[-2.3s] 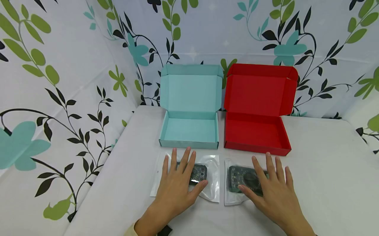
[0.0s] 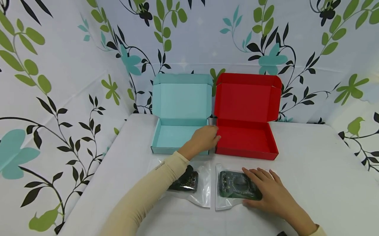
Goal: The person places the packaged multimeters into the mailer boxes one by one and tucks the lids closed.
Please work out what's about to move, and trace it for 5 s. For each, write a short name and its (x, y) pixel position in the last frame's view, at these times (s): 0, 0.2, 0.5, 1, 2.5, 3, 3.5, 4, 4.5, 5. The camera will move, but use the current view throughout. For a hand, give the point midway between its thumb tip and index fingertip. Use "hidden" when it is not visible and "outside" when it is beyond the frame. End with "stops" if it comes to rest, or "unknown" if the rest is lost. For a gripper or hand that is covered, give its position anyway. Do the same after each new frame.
red mailer box: (247, 120) (247, 120) (247, 119) (246, 120) (248, 143) (249, 150) stops
large green multimeter in plastic bag: (242, 186) (242, 186) (242, 186) (246, 187) (250, 174) (248, 172) (247, 171) (242, 170) (241, 170) (240, 174)
left hand: (215, 136) (217, 136) (215, 139) (214, 142) (211, 169) (211, 175) (211, 173) (211, 170) (211, 171) (211, 174)
right hand: (239, 186) (240, 187) (241, 187) (244, 188) (250, 175) (248, 172) (247, 171) (242, 170) (240, 171) (238, 175)

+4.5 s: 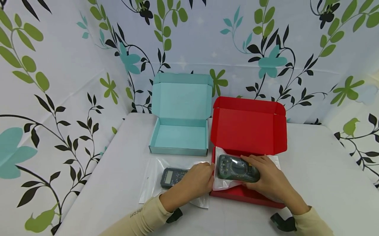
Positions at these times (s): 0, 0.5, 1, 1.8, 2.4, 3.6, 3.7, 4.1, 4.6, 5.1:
red mailer box: (248, 150) (248, 151) (247, 151) (248, 153) (250, 153) (253, 155) (253, 156) (253, 158) (253, 161) (254, 165)
large green multimeter in plastic bag: (240, 170) (241, 174) (243, 176) (247, 175) stops
left hand: (210, 170) (211, 173) (210, 156) (210, 137) (212, 138) (211, 147) (212, 148) (212, 149) (214, 151) (214, 155)
right hand: (239, 170) (237, 174) (238, 173) (278, 142) (283, 142) (290, 145) (290, 146) (289, 148) (290, 151) (292, 155)

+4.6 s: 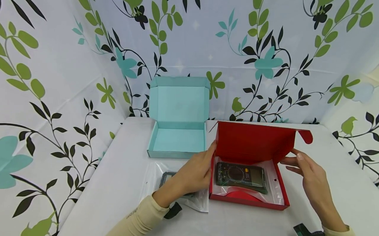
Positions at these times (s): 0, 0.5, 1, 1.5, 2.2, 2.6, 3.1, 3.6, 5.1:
red mailer box: (252, 163) (253, 167) (252, 170) (253, 174) (252, 176) (252, 176) (251, 177) (252, 178) (249, 179)
left hand: (212, 154) (212, 157) (211, 160) (212, 165) (204, 160) (203, 161) (206, 164) (212, 180) (210, 197)
right hand: (288, 151) (290, 155) (289, 158) (289, 164) (290, 170) (288, 173) (296, 179) (293, 188) (288, 203)

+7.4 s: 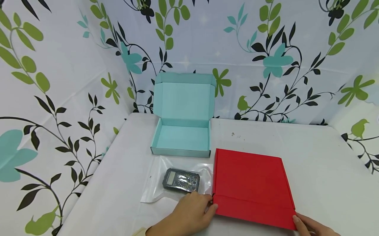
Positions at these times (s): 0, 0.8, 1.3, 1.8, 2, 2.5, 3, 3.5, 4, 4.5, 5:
red mailer box: (252, 186) (252, 186) (252, 186) (252, 186) (252, 186) (253, 185) (252, 183) (252, 181) (251, 181) (249, 178) (251, 177)
left hand: (210, 207) (209, 204) (210, 204) (211, 200) (210, 200) (213, 187) (218, 191) (219, 190) (217, 188) (218, 187) (218, 184)

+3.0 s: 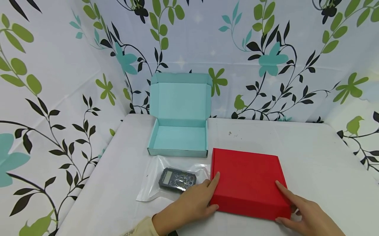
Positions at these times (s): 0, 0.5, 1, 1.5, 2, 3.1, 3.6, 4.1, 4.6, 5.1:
red mailer box: (249, 182) (249, 181) (248, 180) (246, 177) (248, 176) (250, 173) (251, 170) (257, 164) (268, 154) (274, 151)
left hand: (216, 191) (216, 189) (214, 188) (215, 187) (215, 184) (217, 177) (218, 174) (223, 174) (185, 156) (143, 139)
right hand: (272, 202) (273, 201) (273, 200) (273, 196) (275, 195) (275, 195) (272, 190) (279, 181) (289, 169) (283, 161)

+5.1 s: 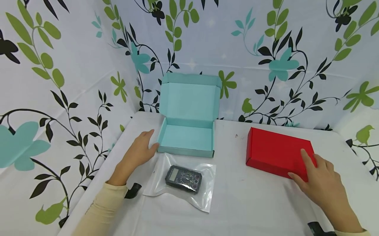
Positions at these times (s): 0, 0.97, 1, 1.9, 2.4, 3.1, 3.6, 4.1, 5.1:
light blue mailer box: (189, 118) (189, 118) (189, 118) (189, 118) (189, 118) (189, 118) (189, 118) (189, 118) (191, 128)
small gray multimeter in plastic bag: (184, 179) (184, 179) (184, 179) (183, 180) (184, 182) (187, 186) (187, 186) (187, 187) (195, 180)
left hand: (153, 136) (156, 133) (156, 133) (156, 135) (157, 137) (157, 138) (157, 138) (157, 138) (156, 150)
right hand: (290, 165) (197, 168) (196, 168) (175, 180) (177, 182) (181, 185) (181, 185) (181, 186) (192, 178)

